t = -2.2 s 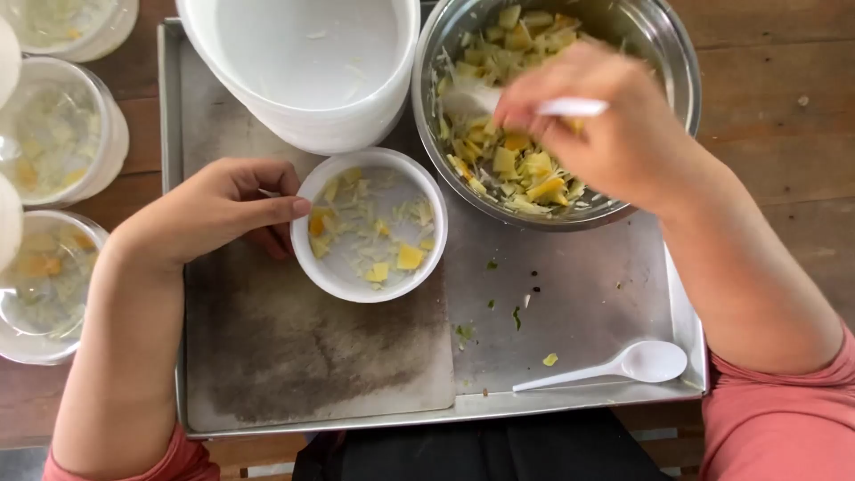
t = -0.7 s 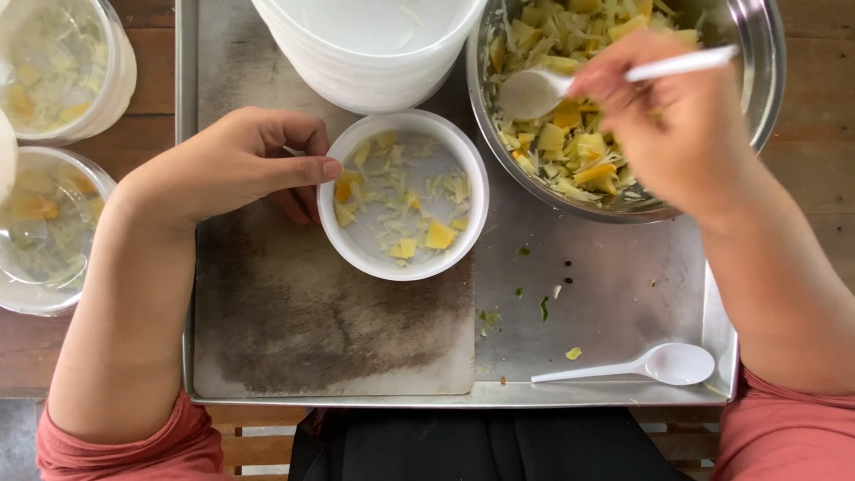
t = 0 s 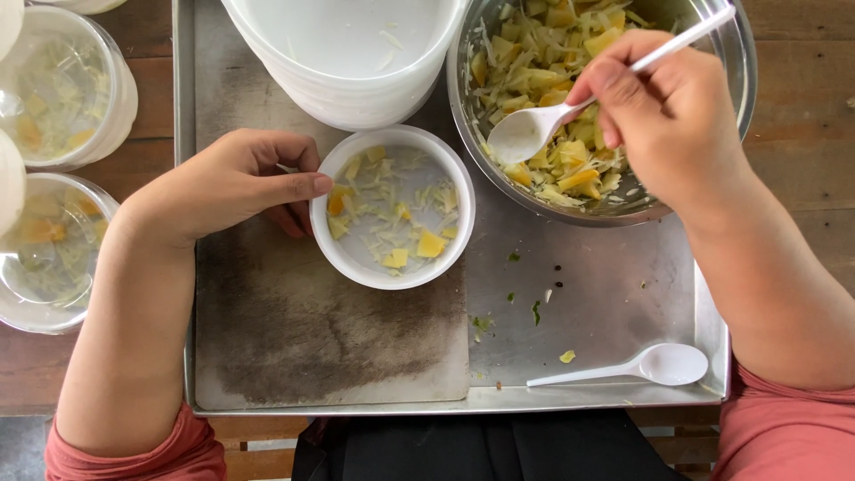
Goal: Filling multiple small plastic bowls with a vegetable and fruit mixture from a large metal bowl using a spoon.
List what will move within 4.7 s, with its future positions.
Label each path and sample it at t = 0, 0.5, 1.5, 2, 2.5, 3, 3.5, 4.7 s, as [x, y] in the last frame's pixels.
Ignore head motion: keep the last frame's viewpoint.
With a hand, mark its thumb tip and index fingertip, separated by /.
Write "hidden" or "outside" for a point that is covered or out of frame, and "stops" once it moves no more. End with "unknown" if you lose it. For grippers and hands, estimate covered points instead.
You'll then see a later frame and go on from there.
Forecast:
white plastic spoon: [594, 88] [599, 86] [486, 220] [430, 270] [417, 284] [415, 288] [439, 232] [440, 285]
right hand: [594, 63]/[574, 101] [604, 52]/[590, 90] [487, 223]/[472, 236] [431, 272]/[431, 281] [421, 289]/[419, 295] [422, 298]/[418, 298] [441, 230]/[442, 246] [438, 304]/[436, 293]

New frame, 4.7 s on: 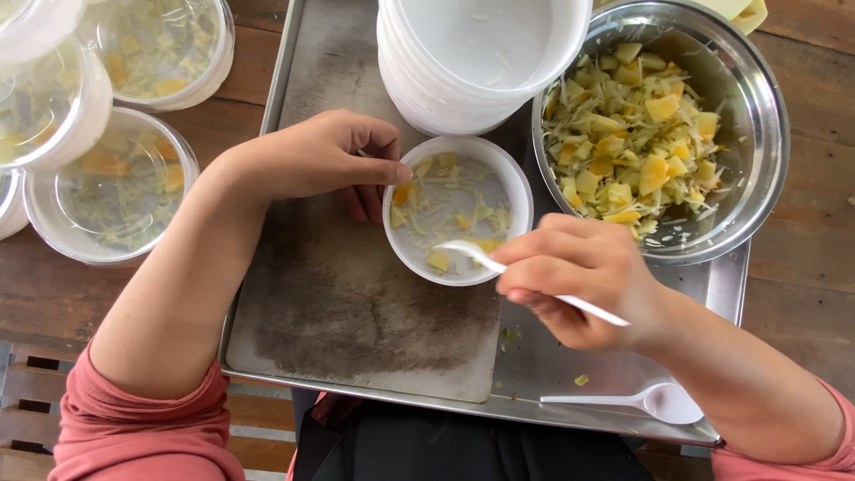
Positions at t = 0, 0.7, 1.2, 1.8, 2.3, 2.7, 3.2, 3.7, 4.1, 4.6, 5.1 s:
white plastic spoon: [521, 278] [521, 284] [523, 260] [559, 245] [501, 231] [627, 208] [672, 114] [645, 99] stops
small white plastic bowl: [457, 211] [457, 211] [457, 211] [457, 211] [457, 211] [457, 211] [457, 211] [447, 253] [438, 260] [436, 258] [451, 266]
left hand: [412, 175]/[386, 189] [412, 175]/[386, 189] [412, 173]/[385, 188] [412, 175]/[386, 189] [410, 173]/[389, 185] [411, 178]/[388, 187] [397, 194]/[366, 196] [397, 214]/[387, 221] [395, 216]/[383, 224] [398, 212]/[363, 207] [405, 189]/[373, 200]
right hand: [515, 295]/[505, 288] [513, 293]/[515, 296] [510, 265]/[512, 270] [552, 261]/[535, 262] [508, 236]/[504, 247] [628, 206]/[606, 219] [637, 128]/[669, 105] [536, 334]/[525, 224] [491, 309]/[489, 269] [483, 319]/[511, 284] [512, 342]/[546, 300]

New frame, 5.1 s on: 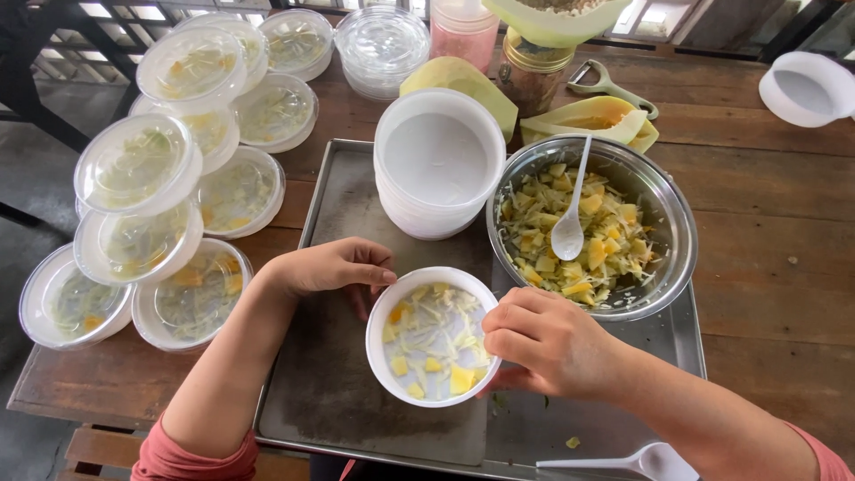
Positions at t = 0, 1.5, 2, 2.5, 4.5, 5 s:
small white plastic bowl: [434, 335] outside outside outside outside outside
right hand: [476, 386]/[499, 350] outside [846, 347]/outside outside outside outside

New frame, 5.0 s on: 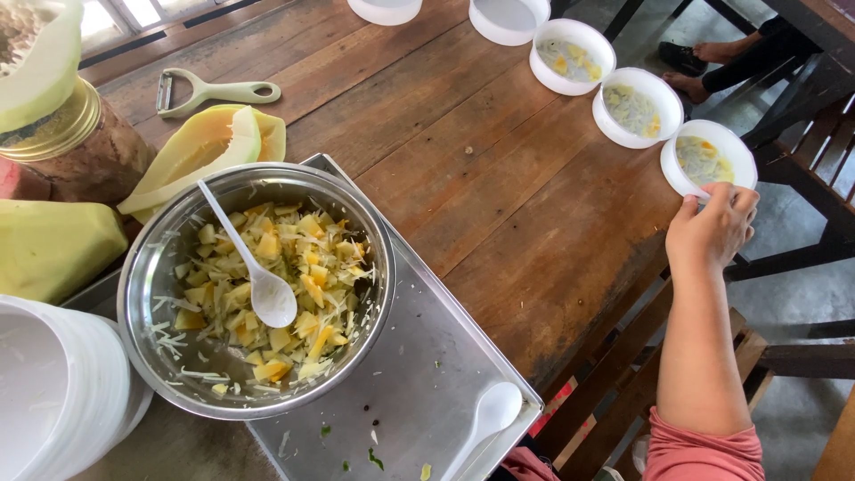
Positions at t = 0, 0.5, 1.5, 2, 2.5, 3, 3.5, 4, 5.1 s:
small white plastic bowl: [708, 162] [728, 173] hidden hidden hidden hidden hidden hidden hidden
small white plastic bowl: [385, 8] [385, 8] hidden hidden [353, 59] [342, 71] [32, 426] outside outside
right hand: [692, 201]/[703, 194] [639, 196]/[651, 170] unknown

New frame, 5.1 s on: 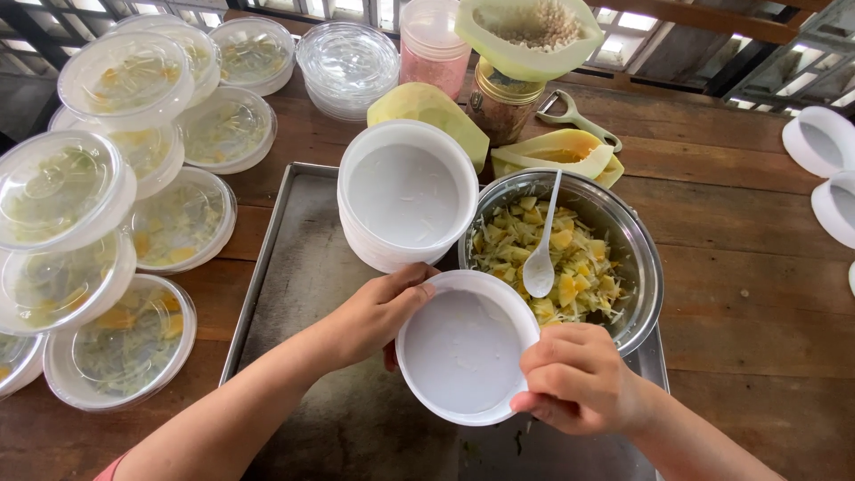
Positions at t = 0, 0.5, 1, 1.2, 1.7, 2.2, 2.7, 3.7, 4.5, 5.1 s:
white plastic spoon: [545, 240] [545, 240] [543, 239] [546, 241] [546, 228] [523, 280] [520, 281] [640, 240] [559, 237] [573, 283]
small white plastic bowl: [468, 347] [470, 399] [431, 407] [430, 405] [427, 380] [444, 364] stops
left hand: [429, 286]/[450, 292] [427, 340]/[445, 325] [419, 345]/[433, 340] [420, 342]/[429, 340] [422, 321]/[424, 320] [426, 303]/[430, 301] [423, 310]/[431, 305] [431, 312]/[425, 319] [428, 308]/[426, 312] [430, 311]/[429, 311]
right hand: [518, 403]/[538, 390] [565, 253]/[559, 256] [555, 198]/[554, 182] [565, 200]/[552, 189] [588, 221]/[586, 205] [536, 276]/[549, 281] [541, 291]/[551, 293] [656, 243]/[646, 256] [584, 243]/[579, 251] [599, 288]/[594, 285]

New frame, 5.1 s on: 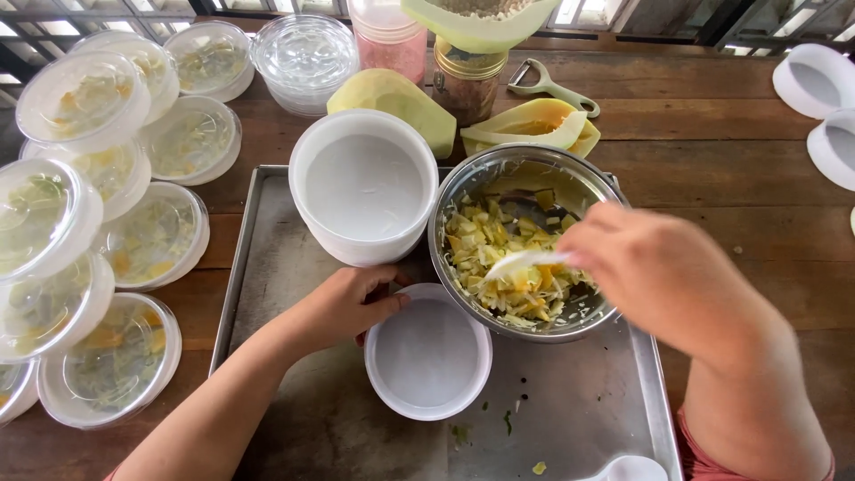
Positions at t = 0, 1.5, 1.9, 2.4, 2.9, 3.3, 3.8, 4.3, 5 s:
white plastic spoon: [548, 258] [554, 251] [564, 246] [573, 227] [570, 215] [541, 231] [567, 217] [573, 223] [471, 313]
right hand: [571, 261]/[567, 258] [568, 244]/[562, 248] [581, 242]/[575, 245] [592, 224]/[585, 230] [589, 215]/[580, 216] [558, 232]/[555, 245] [584, 216]/[576, 217] [594, 218]/[588, 222] [492, 312]/[502, 315]

